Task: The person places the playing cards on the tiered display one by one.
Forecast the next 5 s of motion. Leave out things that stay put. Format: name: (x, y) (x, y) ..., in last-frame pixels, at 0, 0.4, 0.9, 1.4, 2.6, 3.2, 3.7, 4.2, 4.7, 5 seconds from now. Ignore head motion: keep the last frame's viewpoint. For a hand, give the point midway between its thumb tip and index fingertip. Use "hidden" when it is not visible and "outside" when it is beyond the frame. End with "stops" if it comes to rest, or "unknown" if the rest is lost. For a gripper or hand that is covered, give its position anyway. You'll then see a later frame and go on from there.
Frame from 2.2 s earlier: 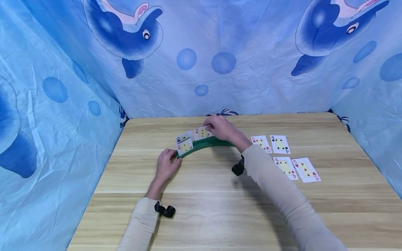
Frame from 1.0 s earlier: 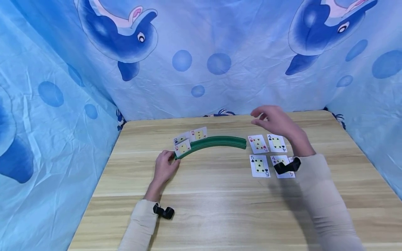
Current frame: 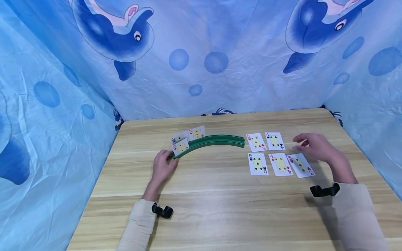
red six playing card: (300, 165) (300, 165) (301, 165) (302, 165) (314, 162) (297, 145) (268, 134) (244, 127) (222, 127) (210, 131)
right hand: (293, 145) (295, 160) (295, 170) (295, 165) (320, 159) (304, 141) (274, 130) (248, 122) (223, 121) (211, 124)

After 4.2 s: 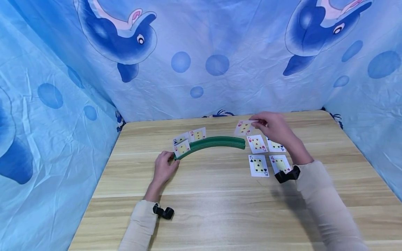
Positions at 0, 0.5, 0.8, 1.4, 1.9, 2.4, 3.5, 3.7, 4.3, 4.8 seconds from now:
red six playing card: (245, 128) (222, 128) (211, 132) (201, 138) (199, 140) stops
right hand: (249, 122) (224, 122) (212, 125) (202, 131) (199, 135) (199, 136) (258, 115) (264, 118) (276, 131) (272, 143)

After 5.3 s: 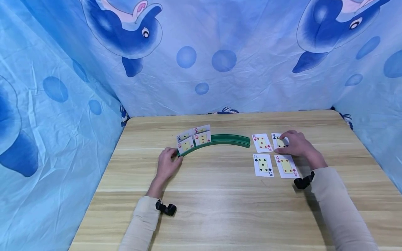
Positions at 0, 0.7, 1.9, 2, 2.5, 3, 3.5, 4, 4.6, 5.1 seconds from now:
black four playing card: (281, 142) (281, 140) (288, 141) (287, 138) (272, 127) (255, 120) (238, 120) (224, 123) (219, 128) (219, 129)
right hand: (276, 146) (277, 140) (292, 136) (291, 134) (276, 122) (258, 115) (240, 115) (224, 119) (219, 123) (218, 125)

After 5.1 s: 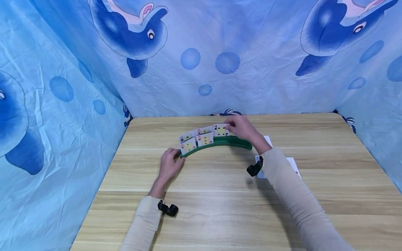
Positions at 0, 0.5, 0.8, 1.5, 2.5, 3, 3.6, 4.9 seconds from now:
red four playing card: (293, 165) (293, 165) (293, 165) (293, 165) (291, 169) (290, 170) (292, 168) (298, 178)
right hand: (221, 126) (234, 126) (252, 127) (279, 148) (284, 172) (283, 173) (286, 167) (302, 174)

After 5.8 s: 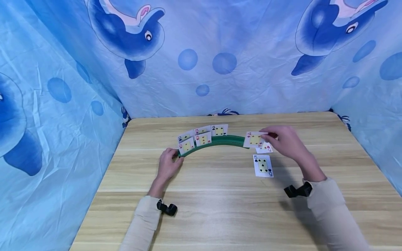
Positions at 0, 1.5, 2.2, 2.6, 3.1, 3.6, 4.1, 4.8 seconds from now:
red four playing card: (255, 140) (221, 135) stops
right hand: (258, 135) (221, 130) (220, 132) (229, 127) (250, 125) (258, 135) (257, 145) (256, 148)

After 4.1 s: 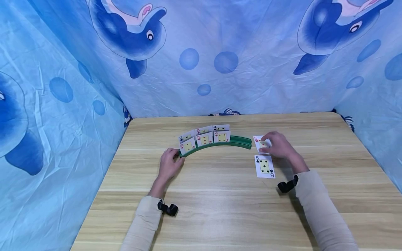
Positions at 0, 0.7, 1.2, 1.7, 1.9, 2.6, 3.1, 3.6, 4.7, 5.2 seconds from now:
red five playing card: (263, 144) (264, 144) (263, 143) (264, 141) (266, 142) (268, 140) (256, 123) (244, 125) (239, 130) (239, 131)
right hand: (259, 146) (258, 148) (258, 146) (261, 137) (263, 137) (271, 136) (261, 119) (245, 121) (239, 127) (249, 126)

